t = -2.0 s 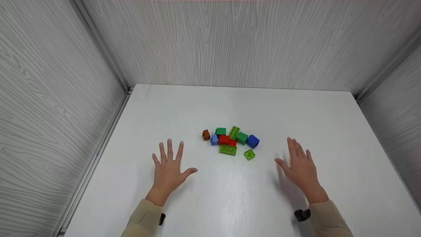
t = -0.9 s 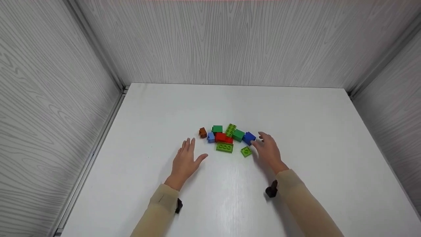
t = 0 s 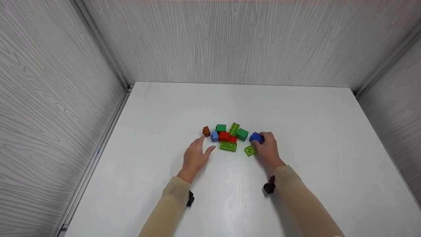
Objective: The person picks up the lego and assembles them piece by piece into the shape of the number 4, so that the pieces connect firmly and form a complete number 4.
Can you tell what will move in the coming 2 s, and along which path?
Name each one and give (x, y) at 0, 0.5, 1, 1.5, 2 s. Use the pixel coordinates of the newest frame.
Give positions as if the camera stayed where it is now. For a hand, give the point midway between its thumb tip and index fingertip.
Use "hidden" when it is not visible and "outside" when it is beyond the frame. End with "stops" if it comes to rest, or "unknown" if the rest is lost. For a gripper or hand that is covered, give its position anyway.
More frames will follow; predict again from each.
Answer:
dark blue square lego brick: (257, 138) (258, 143) (253, 151) (244, 164) (240, 169)
left hand: (207, 139) (209, 138) (216, 137) (220, 135) (222, 133)
right hand: (252, 134) (256, 140) (251, 150) (242, 162) (239, 166)

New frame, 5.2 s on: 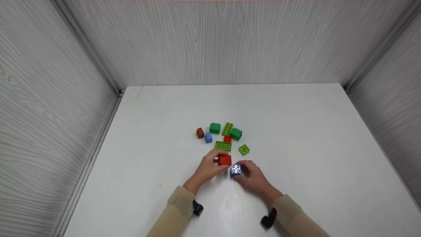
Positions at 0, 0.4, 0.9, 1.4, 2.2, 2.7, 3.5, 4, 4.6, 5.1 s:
tall red square lego brick: (224, 160) (228, 164) (235, 163) (236, 165) stops
left hand: (226, 156) (230, 161) (236, 160) (237, 162) (237, 163) (237, 161) (231, 154) (220, 145) (222, 139) (220, 142)

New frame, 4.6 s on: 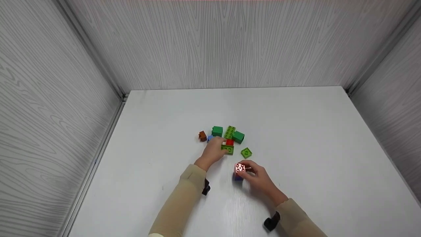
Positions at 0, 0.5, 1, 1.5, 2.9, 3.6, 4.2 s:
long lime green lego plate: (226, 149) (226, 150) (226, 149) (226, 160) (233, 162) (235, 166) (236, 168)
left hand: (224, 143) (223, 146) (224, 146) (225, 156) (234, 160) (240, 163) (241, 164)

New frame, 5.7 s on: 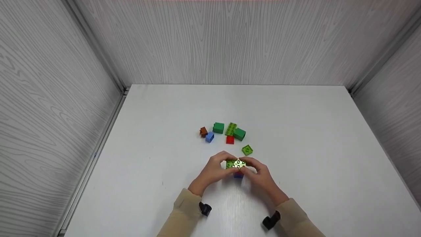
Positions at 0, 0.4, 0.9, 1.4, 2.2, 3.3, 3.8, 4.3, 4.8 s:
long lime green lego plate: (231, 129) (231, 129) (231, 129) (231, 129) (231, 129) (230, 129) (230, 130) (226, 134) (225, 140)
left hand: (235, 161) (235, 161) (229, 144) (229, 134) (228, 130) (226, 127) (225, 129) (222, 133) (219, 140)

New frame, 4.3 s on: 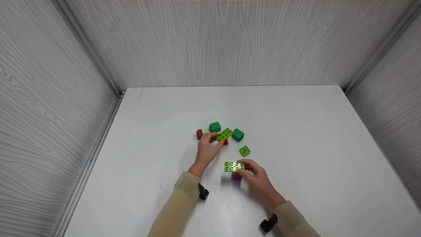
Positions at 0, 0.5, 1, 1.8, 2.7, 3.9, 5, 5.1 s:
long lime green lego plate: (224, 135) (223, 141) (219, 147) (224, 164) stops
left hand: (219, 135) (216, 141) (213, 148) (218, 163) (227, 163) stops

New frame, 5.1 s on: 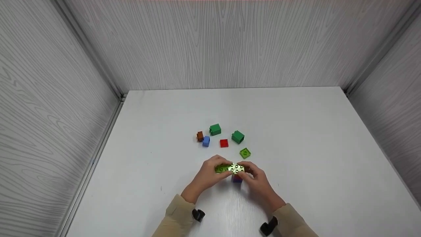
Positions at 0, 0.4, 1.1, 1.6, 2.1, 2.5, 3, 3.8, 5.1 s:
left hand: (230, 165) (231, 165) (230, 165) (229, 164) (226, 161) (217, 152) (217, 145) (222, 139) (219, 143)

